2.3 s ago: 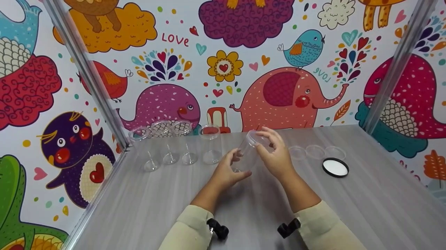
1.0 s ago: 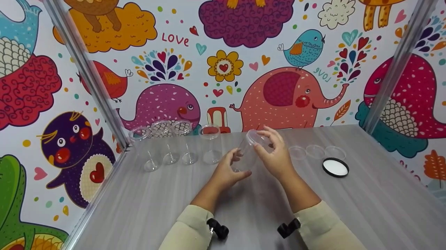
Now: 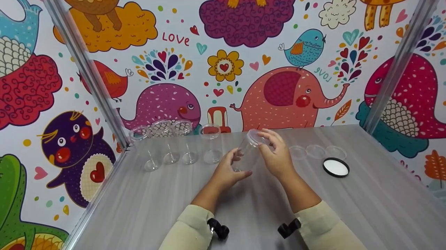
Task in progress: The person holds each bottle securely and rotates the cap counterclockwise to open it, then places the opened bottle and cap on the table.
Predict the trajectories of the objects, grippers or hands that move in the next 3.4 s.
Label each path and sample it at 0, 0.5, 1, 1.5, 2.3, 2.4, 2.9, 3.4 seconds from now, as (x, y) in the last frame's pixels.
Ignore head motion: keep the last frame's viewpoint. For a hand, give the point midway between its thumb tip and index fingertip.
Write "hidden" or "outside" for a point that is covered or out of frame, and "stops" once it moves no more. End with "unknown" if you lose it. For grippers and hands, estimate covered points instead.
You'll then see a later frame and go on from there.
clear plastic bottle: (248, 153) (248, 153) (248, 153) (243, 152) (238, 145) (239, 144) (238, 140) (238, 140)
clear plastic screw cap: (259, 139) (260, 139) (262, 139) (269, 136) (297, 153) (298, 155) (309, 166) (310, 167)
left hand: (247, 163) (247, 163) (247, 163) (242, 162) (238, 153) stops
right hand: (258, 142) (258, 139) (256, 140) (265, 137) (294, 153) (296, 156) (308, 168) (311, 171)

